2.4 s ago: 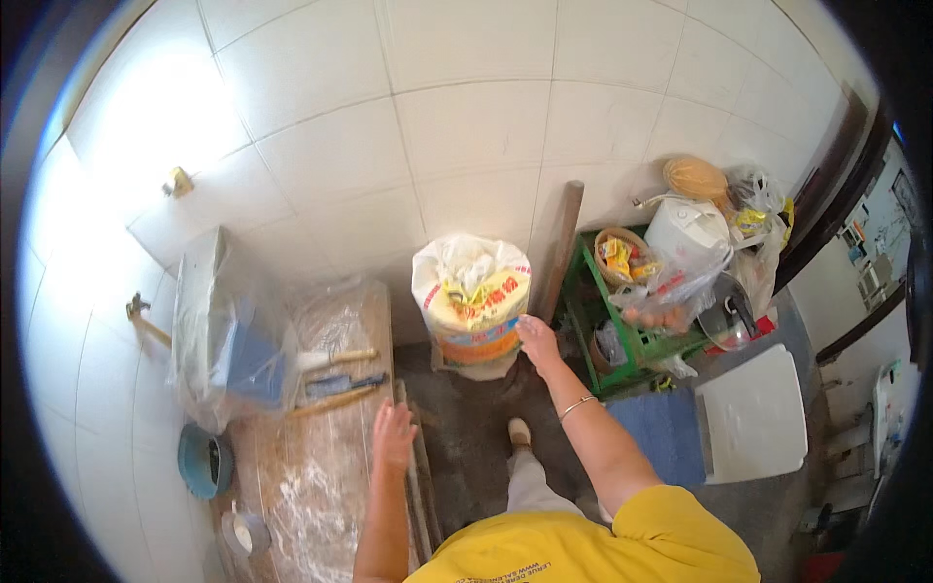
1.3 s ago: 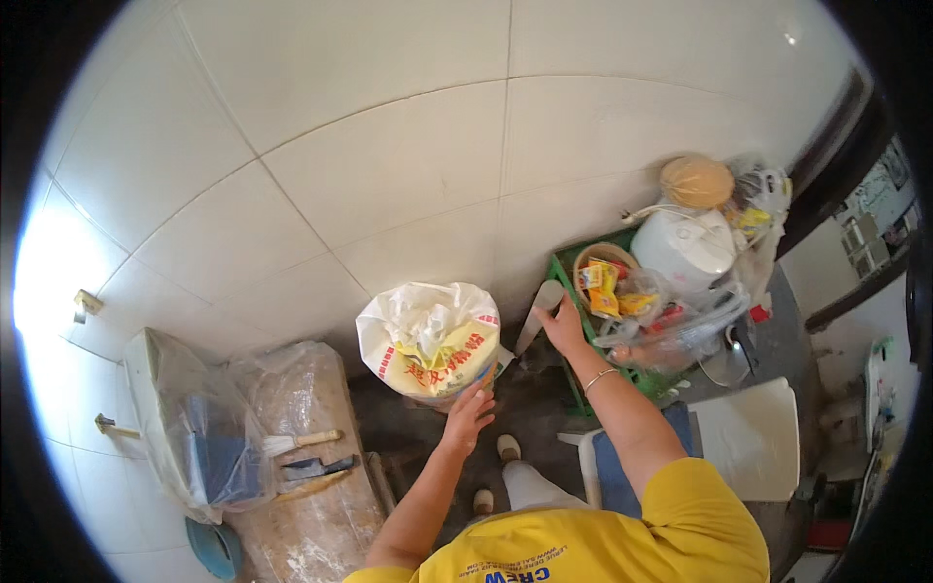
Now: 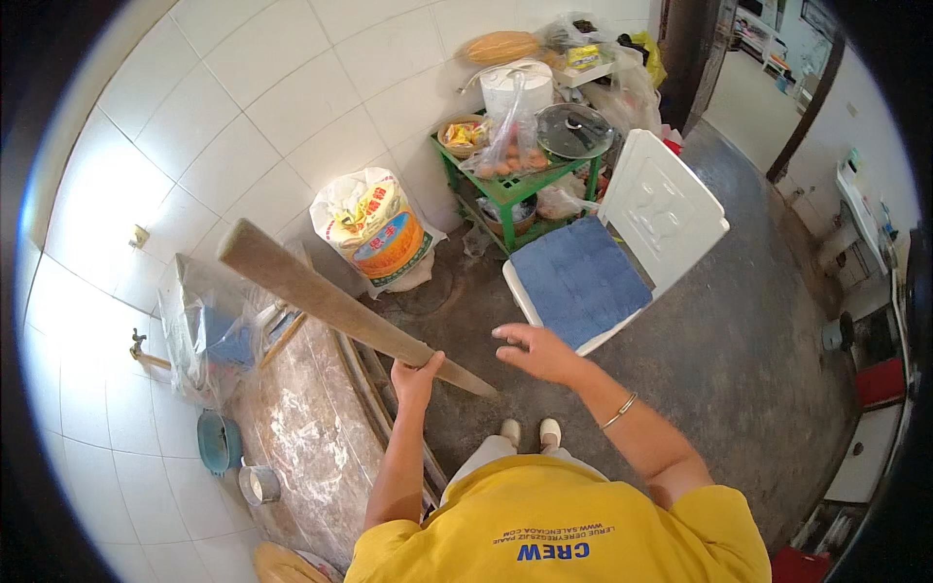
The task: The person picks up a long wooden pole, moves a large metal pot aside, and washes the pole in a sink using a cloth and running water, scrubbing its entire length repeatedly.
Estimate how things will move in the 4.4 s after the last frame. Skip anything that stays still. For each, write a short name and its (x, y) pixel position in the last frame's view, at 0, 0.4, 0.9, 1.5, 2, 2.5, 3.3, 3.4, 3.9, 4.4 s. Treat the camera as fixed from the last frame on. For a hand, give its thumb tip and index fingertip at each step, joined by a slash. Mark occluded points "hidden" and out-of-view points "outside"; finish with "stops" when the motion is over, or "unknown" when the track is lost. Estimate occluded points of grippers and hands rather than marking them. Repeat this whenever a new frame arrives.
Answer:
long wooden pole: (382, 335) (432, 384) (667, 429) (809, 434) (877, 423) (893, 407) (908, 347) (908, 340) (900, 313) (898, 314)
left hand: (440, 353)/(425, 347) (473, 388)/(466, 374) (619, 390)/(616, 382) (774, 380)/(772, 384) (871, 370)/(866, 376) (891, 367)/(886, 370) (904, 323)/(899, 327) (904, 317)/(899, 321) (893, 297)/(891, 301) (889, 298)/(885, 305)
right hand: (501, 355)/(497, 333) (564, 439)/(573, 405) (712, 469)/(730, 445) (805, 458)/(814, 442) (859, 471)/(867, 463) (879, 446)/(883, 440) unknown

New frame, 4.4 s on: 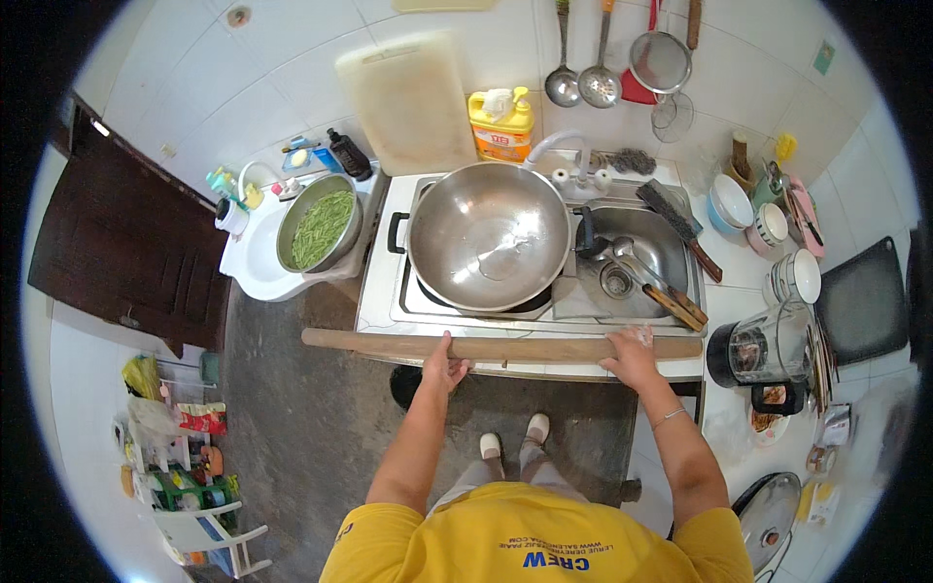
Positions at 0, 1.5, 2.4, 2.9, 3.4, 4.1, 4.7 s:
large steel pot with black handles: (488, 238) (488, 238) (488, 238) (486, 222) (424, 217) (431, 485) outside
left hand: (448, 333)/(457, 349) (386, 420)/(379, 399) (376, 243)/(381, 252) (355, 218)/(386, 225) (275, 192)/(308, 195) (281, 333)/(321, 344) outside
right hand: (604, 365)/(611, 337) (377, 385)/(381, 393) (617, 232)/(608, 238) (629, 204)/(593, 218) (598, 208)/(548, 225) outside/(578, 550) outside

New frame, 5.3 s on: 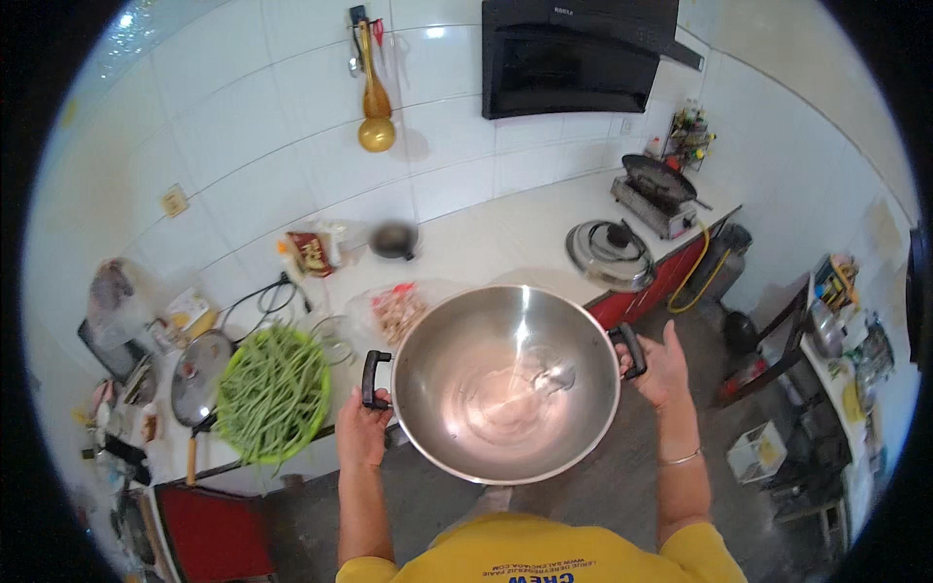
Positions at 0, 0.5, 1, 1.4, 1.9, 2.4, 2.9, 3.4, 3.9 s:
long wooden pole: (155, 536) (155, 536) (155, 536) (155, 536) (155, 536) (155, 536) (155, 536) outside hidden
large steel pot with black handles: (506, 383) (533, 268) (511, 242) (508, 237) (508, 237) hidden hidden hidden hidden
left hand: (351, 388)/(371, 389) (422, 272)/(431, 277) (426, 258)/(433, 263) (415, 261)/(416, 266) (255, 573)/(255, 547) outside unknown
right hand: (672, 321)/(626, 336) (644, 237)/(615, 250) (593, 202)/(578, 214) (579, 191)/(579, 190) (317, 323)/(303, 329) (165, 474)/(167, 476) (152, 543)/(161, 545) (171, 531)/(178, 532) (148, 561)/(154, 563)

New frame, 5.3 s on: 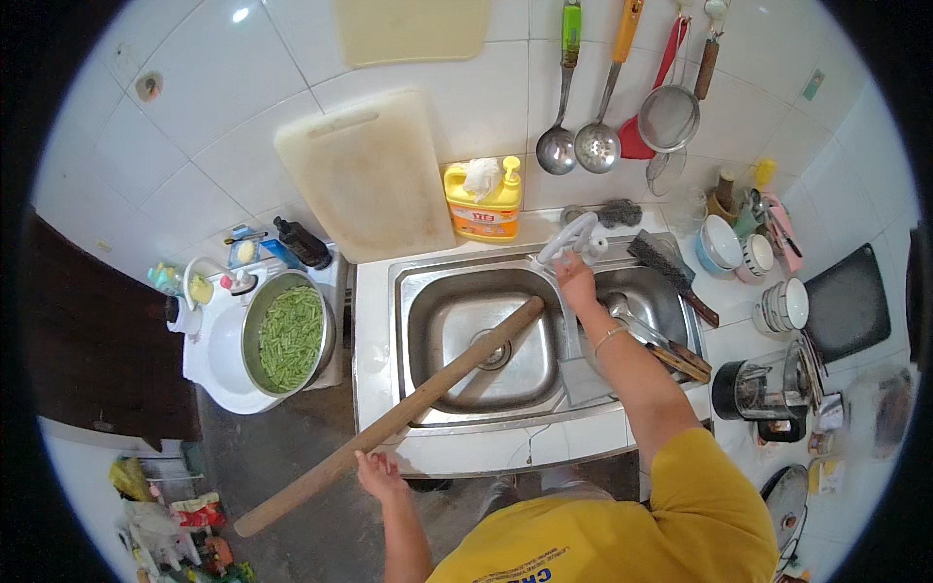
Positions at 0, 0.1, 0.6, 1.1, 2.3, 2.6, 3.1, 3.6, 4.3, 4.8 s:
long wooden pole: (408, 410) (412, 407) (417, 405) (412, 408) (426, 395) (419, 403) (401, 415) (402, 423) (408, 415) (408, 410)
gray steel wool scrubber: (620, 213) (620, 213) (620, 213) (620, 213) (621, 216) (627, 223) (515, 295) (527, 301) (456, 359) (529, 288)
left hand: (356, 453)/(368, 451) (374, 448)/(384, 447) (488, 317)/(501, 312) (457, 344)/(472, 340) (541, 284)/(546, 287) (518, 296)/(522, 306) (479, 358)/(466, 344) (427, 405)/(418, 394) (423, 411)/(414, 395) (462, 393)/(450, 373)
right hand: (554, 264)/(563, 257) (549, 255)/(561, 247) (535, 273)/(532, 282) (510, 289)/(514, 301) (626, 229)/(626, 212) (635, 240)/(639, 231) (520, 295)/(514, 282) (530, 305)/(527, 300) (474, 360)/(465, 353) (541, 294)/(537, 284)

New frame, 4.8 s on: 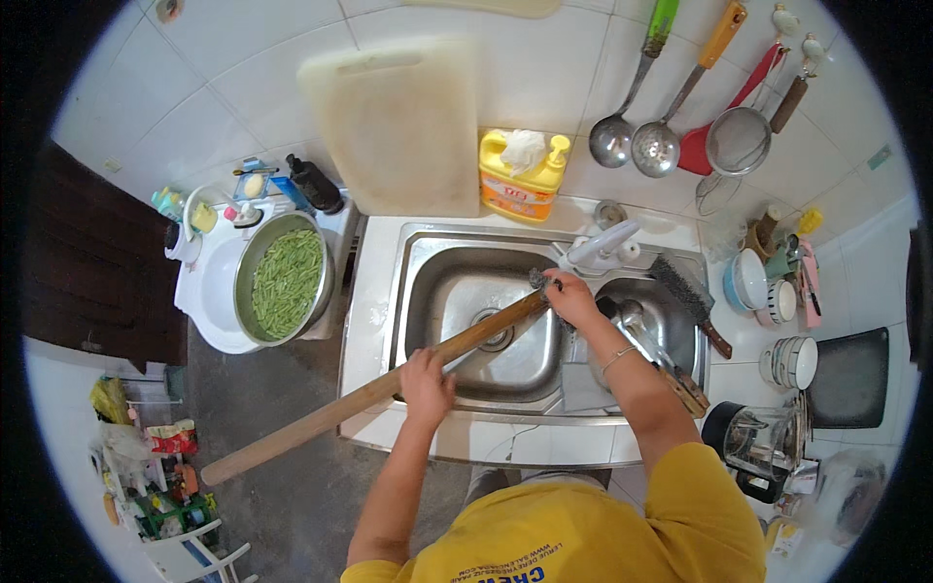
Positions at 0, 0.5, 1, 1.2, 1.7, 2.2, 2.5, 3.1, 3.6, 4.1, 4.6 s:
long wooden pole: (391, 383) (397, 380) (387, 387) (377, 391) (375, 389) (358, 386) (357, 395) (370, 380) (345, 388) (378, 396) (377, 391)
gray steel wool scrubber: (541, 280) (559, 293) (450, 339) (371, 386) (384, 379) (372, 378) (514, 296) (491, 310) (438, 324) (432, 369) (415, 369)
left hand: (450, 376)/(440, 354) (537, 281)/(542, 295) (412, 362)/(404, 348) (366, 400)/(361, 387) (311, 406)/(323, 405) (293, 408)/(298, 391) (282, 425)/(290, 408) (271, 417)/(291, 395) (259, 426)/(274, 414) (302, 429)/(313, 408) (291, 420)/(310, 403)
right hand: (551, 287)/(549, 275) (562, 281)/(558, 276) (453, 344)/(449, 325) (397, 391)/(386, 376) (413, 380)/(401, 368) (402, 388)/(387, 372) (517, 297)/(517, 290) (491, 321)/(484, 305) (452, 336)/(440, 319) (444, 377)/(433, 361) (429, 377)/(416, 360)

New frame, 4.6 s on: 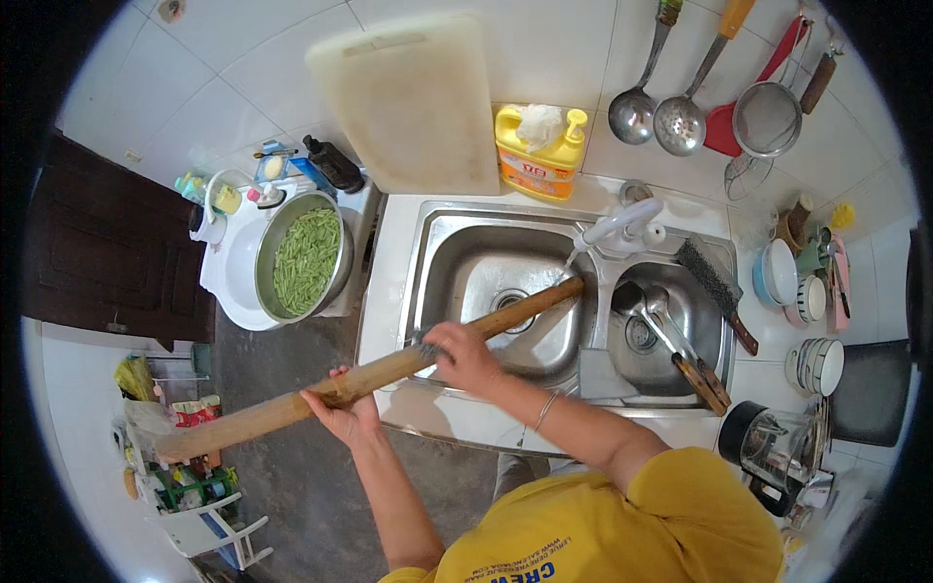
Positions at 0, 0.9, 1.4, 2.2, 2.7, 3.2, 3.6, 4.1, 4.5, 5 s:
long wooden pole: (391, 367) (392, 369) (408, 381) (402, 379) (404, 422) (407, 421) (413, 406) (464, 382) (535, 358) (646, 332)
gray steel wool scrubber: (426, 347) (500, 285) (529, 270) (480, 314) (566, 282) (524, 290) (559, 251) (674, 261) (674, 338) (779, 345)
left hand: (302, 394)/(322, 377) (300, 408)/(319, 395) (311, 421)/(330, 419) (316, 412)/(335, 405) (288, 482)/(312, 471) (294, 491)/(312, 481) (304, 475)/(325, 463) (318, 428)/(351, 419) (366, 385)/(407, 379) (562, 306)/(607, 310)
right hand: (444, 356)/(431, 338) (505, 295)/(498, 280) (529, 288)/(524, 276) (487, 321)/(479, 316) (569, 278)/(572, 271) (528, 283)/(530, 289) (556, 250)/(569, 241) (677, 260)/(676, 254) (709, 315)/(685, 306) (816, 351)/(799, 323)

